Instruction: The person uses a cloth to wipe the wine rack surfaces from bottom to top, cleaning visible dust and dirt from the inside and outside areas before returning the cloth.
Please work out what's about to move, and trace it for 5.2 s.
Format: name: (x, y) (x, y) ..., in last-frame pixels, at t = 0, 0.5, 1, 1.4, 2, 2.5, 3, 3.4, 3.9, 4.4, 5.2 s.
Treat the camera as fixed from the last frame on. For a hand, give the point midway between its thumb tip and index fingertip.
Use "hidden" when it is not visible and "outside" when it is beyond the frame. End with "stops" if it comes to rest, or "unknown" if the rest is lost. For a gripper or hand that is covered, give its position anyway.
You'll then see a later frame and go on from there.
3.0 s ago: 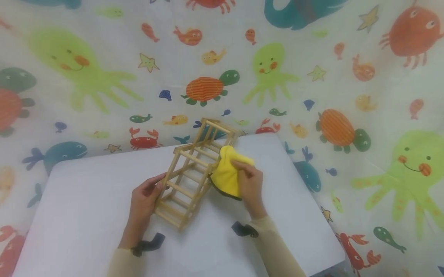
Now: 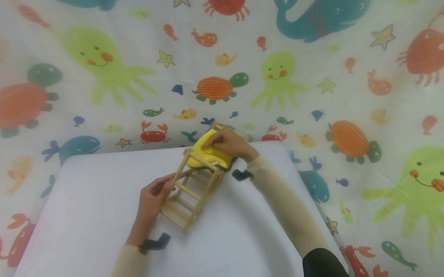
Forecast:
wooden wine rack: (203, 174) (201, 172) (201, 172) (201, 172) (200, 170) (199, 169) (200, 170) (200, 170) (196, 165) (196, 164) (200, 168)
yellow cloth with dark edging: (210, 152) (210, 149) (215, 147) (205, 139) (200, 140) (203, 140) (207, 146) (209, 147) (225, 141) (235, 169) (219, 189)
left hand: (167, 179) (166, 177) (166, 176) (166, 176) (164, 175) (164, 174) (165, 175) (164, 174) (162, 168) (161, 167) (164, 173)
right hand: (203, 150) (204, 146) (212, 139) (201, 132) (192, 138) (199, 136) (209, 154) (210, 150) (234, 142) (242, 166) (220, 177)

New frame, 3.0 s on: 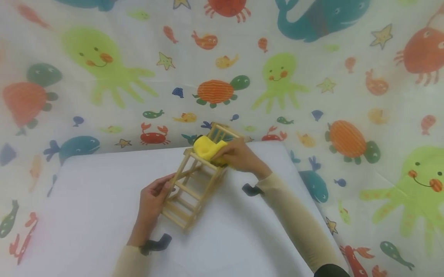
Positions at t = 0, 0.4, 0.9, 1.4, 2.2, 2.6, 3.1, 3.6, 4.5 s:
yellow cloth with dark edging: (209, 149) (211, 151) (227, 144) (238, 172) (222, 192) (218, 193) (218, 193) (214, 190) (202, 179)
left hand: (167, 179) (166, 178) (163, 172) (162, 171) (166, 177) stops
right hand: (211, 157) (212, 153) (237, 144) (244, 169) (223, 180) (217, 180) (213, 184) (208, 181) (193, 177)

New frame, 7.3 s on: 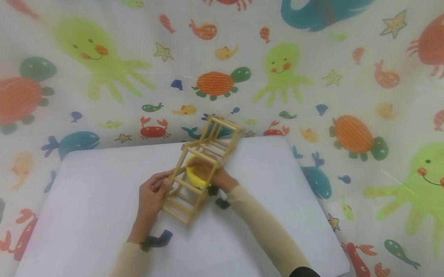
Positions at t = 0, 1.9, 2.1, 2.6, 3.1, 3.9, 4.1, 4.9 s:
yellow cloth with dark edging: (197, 176) (196, 170) (195, 176) (195, 176) (192, 175) (190, 180) (191, 180) (194, 164)
right hand: (190, 169) (192, 160) (188, 164) (186, 164) (181, 166) (180, 170) (182, 166) (187, 154)

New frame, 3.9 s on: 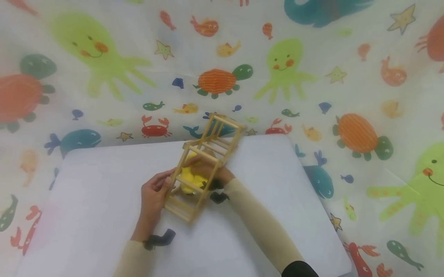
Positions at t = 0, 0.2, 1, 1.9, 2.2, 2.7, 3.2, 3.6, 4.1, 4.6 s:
wooden wine rack: (203, 165) (204, 166) (204, 165) (204, 167) (204, 166) (206, 166) (210, 169) (213, 173) (212, 175) (205, 173)
yellow cloth with dark edging: (191, 180) (193, 180) (195, 164) (199, 171) (205, 169) (235, 185) (243, 190) (239, 195) (239, 194) (230, 187)
left hand: (167, 174) (167, 174) (167, 173) (168, 174) (168, 173) (169, 174) (176, 178) (183, 186) (184, 188) (177, 194)
right hand: (181, 169) (183, 165) (188, 154) (202, 174) (211, 174) (242, 178) (248, 186) (237, 190) (229, 186) (219, 179)

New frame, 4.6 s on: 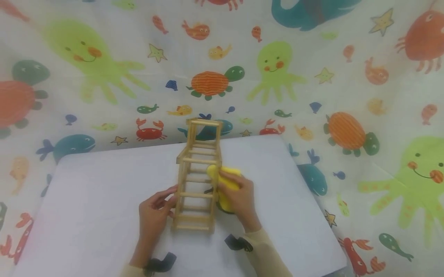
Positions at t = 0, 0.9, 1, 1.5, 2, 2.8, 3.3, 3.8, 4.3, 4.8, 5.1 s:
wooden wine rack: (199, 173) (193, 169) (193, 169) (182, 170) (179, 164) (181, 163) (182, 162) (181, 160) stops
yellow cloth with dark edging: (225, 186) (220, 172) (220, 172) (213, 162) (206, 153) (233, 154) (216, 172) (217, 173) (213, 177) (243, 170) (227, 181)
left hand: (172, 194) (175, 197) (176, 198) (184, 205) (187, 196) (126, 139) (142, 128) (142, 127) (141, 125) stops
right hand: (214, 178) (209, 166) (210, 166) (205, 162) (203, 152) (235, 144) (218, 161) (217, 163) (216, 167) (242, 166) (213, 186)

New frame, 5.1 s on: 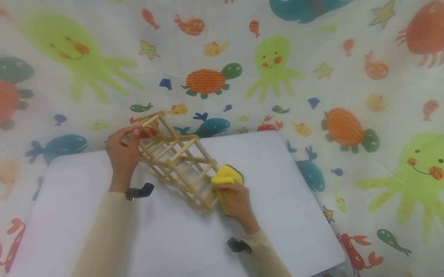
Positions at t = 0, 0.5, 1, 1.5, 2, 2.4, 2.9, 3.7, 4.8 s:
yellow cloth with dark edging: (227, 182) (227, 189) (235, 180) (221, 198) (230, 186) (220, 198) (236, 182) (237, 187) (219, 200)
right hand: (212, 189) (225, 179) (229, 181) (214, 196) (225, 187) (212, 201) (231, 183) (235, 183) (210, 207)

